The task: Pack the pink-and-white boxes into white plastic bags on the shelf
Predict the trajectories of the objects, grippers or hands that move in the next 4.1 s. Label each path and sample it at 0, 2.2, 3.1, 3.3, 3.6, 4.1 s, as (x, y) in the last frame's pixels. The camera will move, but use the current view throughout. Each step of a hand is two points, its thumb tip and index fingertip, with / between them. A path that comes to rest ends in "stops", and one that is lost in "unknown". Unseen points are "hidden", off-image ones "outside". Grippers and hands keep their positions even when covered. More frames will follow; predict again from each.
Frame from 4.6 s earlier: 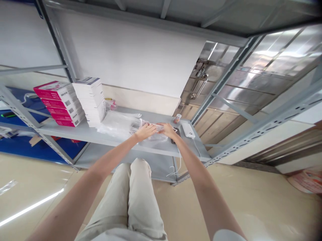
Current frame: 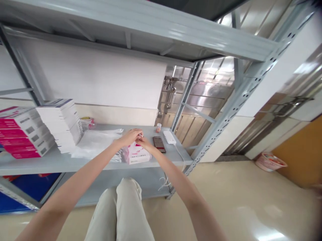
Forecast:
right hand: (133, 141)/(135, 142) (141, 143)/(137, 145) (150, 149)/(150, 151) (150, 151)/(150, 153) (149, 149)/(152, 141) (141, 161)/(134, 145)

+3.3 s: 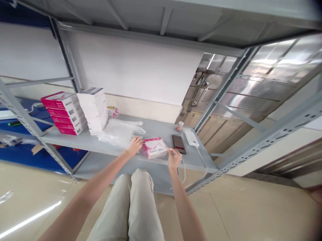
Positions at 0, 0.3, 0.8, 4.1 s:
pink-and-white box: (155, 147) (155, 147) (156, 148) (121, 112)
white plastic bag: (155, 148) (156, 148) (156, 149) (122, 112)
left hand: (140, 146)/(143, 146) (146, 146)/(146, 137) (154, 155)/(155, 139) (130, 143)/(135, 139)
right hand: (169, 148)/(168, 150) (168, 145)/(172, 138) (158, 156)/(152, 138) (159, 142)/(156, 140)

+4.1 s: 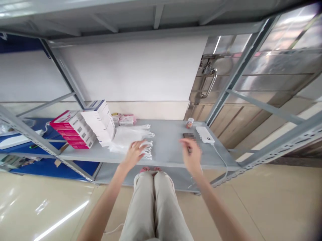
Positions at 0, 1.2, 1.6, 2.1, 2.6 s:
white plastic bag: (128, 137) (134, 143) (146, 139) (162, 147) (168, 156)
left hand: (141, 153)/(146, 147) (127, 135)/(131, 136) (141, 131)/(143, 133) (149, 142)/(148, 145) (162, 155)/(167, 153)
right hand: (171, 147)/(167, 145) (159, 144)/(153, 141) (160, 137)/(159, 136) (169, 150)/(167, 148) (168, 146)/(169, 146)

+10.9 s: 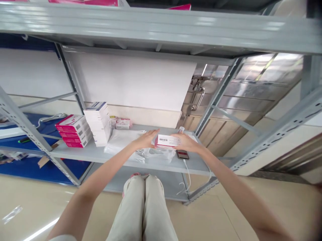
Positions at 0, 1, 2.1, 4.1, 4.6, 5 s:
white plastic bag: (160, 155) (161, 152) (161, 146) (159, 144) (158, 148) (159, 150)
pink-and-white box: (167, 141) (165, 139) (161, 143) (160, 146) stops
left hand: (157, 148)/(161, 131) (149, 138)/(150, 141) (155, 148)/(160, 144) (151, 128)/(154, 129) (163, 135)/(164, 137) (165, 136)/(169, 138)
right hand: (173, 147)/(168, 138) (172, 145)/(168, 136) (163, 150)/(158, 142) (166, 130)/(168, 133) unknown

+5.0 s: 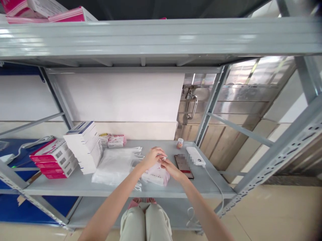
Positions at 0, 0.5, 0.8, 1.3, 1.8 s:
left hand: (162, 155)/(167, 157) (159, 163)/(161, 153) (155, 163)/(157, 164) (155, 159)/(159, 161) (142, 165)/(143, 166)
right hand: (159, 160)/(156, 161) (160, 157)/(161, 165) (160, 163)/(159, 168) (162, 163)/(156, 164) (170, 171)/(170, 175)

